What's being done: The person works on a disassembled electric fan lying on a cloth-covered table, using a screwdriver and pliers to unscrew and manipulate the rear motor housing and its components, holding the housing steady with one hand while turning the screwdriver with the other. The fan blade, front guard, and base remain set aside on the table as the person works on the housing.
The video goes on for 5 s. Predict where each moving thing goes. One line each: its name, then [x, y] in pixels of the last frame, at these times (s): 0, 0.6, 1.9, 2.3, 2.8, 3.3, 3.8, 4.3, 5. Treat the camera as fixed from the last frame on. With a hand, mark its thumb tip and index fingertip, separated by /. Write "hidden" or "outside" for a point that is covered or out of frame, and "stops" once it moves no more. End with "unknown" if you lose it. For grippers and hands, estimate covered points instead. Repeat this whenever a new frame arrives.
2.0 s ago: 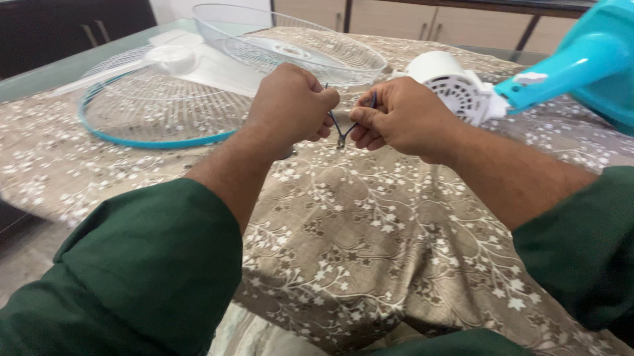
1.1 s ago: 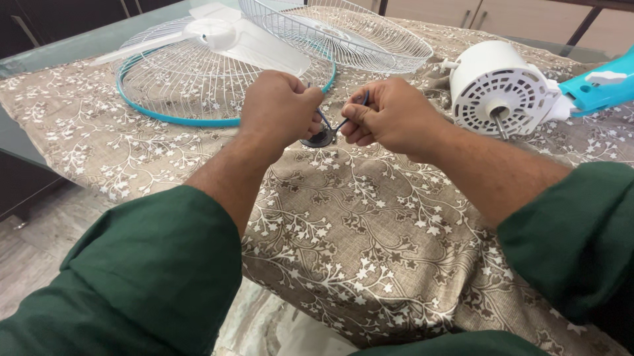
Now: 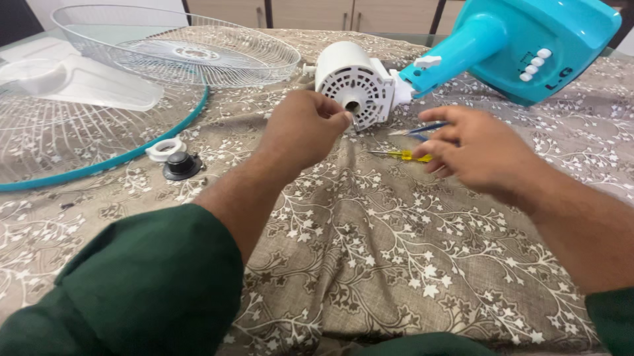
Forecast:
small blue-handled pliers: [420, 132] [471, 131] stops
yellow screwdriver: [406, 155] [412, 154] [370, 131] [362, 139] [361, 138] [387, 127] [406, 99] [423, 107] [403, 102]
turquoise fan body with white motor housing: [444, 59] [444, 59] [443, 57] [445, 57] [442, 58] [449, 59] [459, 52] stops
left hand: [349, 117]/[341, 122] [360, 116]/[359, 129] [358, 83]/[308, 84] [360, 85]/[313, 85] [359, 88]/[322, 92] [351, 109]/[322, 99] [324, 65]/[365, 77] [339, 66]/[373, 85] [336, 67]/[375, 92]
right hand: [427, 144]/[426, 121] [421, 160]/[429, 152] [374, 122]/[359, 136] [364, 123]/[350, 139] [362, 123]/[348, 141] [385, 115]/[375, 127] [402, 86]/[391, 99] [418, 94]/[408, 108] [402, 107]/[398, 109]

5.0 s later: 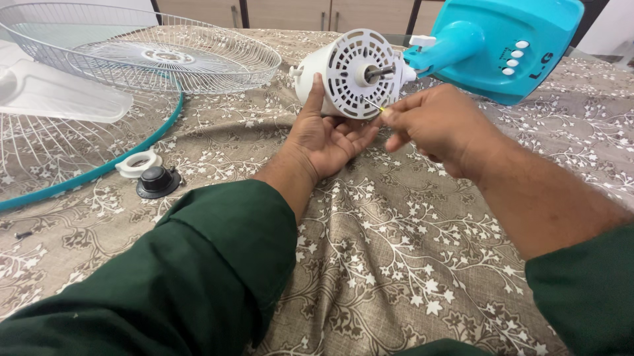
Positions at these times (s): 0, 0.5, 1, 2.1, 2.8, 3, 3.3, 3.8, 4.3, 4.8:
yellow screwdriver: [386, 112] [394, 108] [384, 111] [384, 111] [389, 109] [393, 113] [386, 143] [396, 127] [381, 123] [382, 120]
left hand: [315, 76]/[357, 100] [312, 74]/[357, 100] [311, 78]/[354, 101] [309, 76]/[351, 102] [309, 78]/[351, 103] [309, 79]/[350, 103] [310, 78]/[350, 103] [306, 74]/[358, 100] [303, 77]/[352, 103] [300, 77]/[349, 104]
right hand: [385, 118]/[381, 119] [397, 104]/[395, 99] [387, 106]/[392, 119] [386, 99]/[412, 80] [382, 112]/[408, 79] [383, 112]/[405, 92] [382, 124]/[375, 135] [397, 113]/[379, 123] [372, 104]/[363, 121] [382, 115]/[367, 119]

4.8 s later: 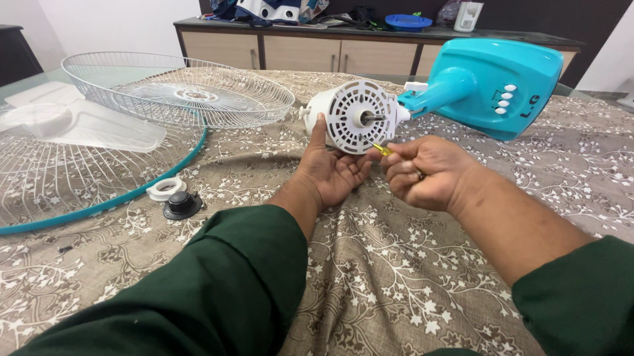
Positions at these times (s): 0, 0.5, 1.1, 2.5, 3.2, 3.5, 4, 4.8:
yellow screwdriver: [389, 153] [397, 162] [398, 166] [391, 165] [388, 170] [389, 171] [388, 180] [399, 168]
right hand: [389, 149]/[376, 152] [394, 152]/[385, 155] [382, 151]/[373, 160] [382, 146]/[368, 156] [389, 155]/[370, 165] [393, 156]/[373, 166] [389, 166]/[370, 173] [396, 160]/[379, 165]

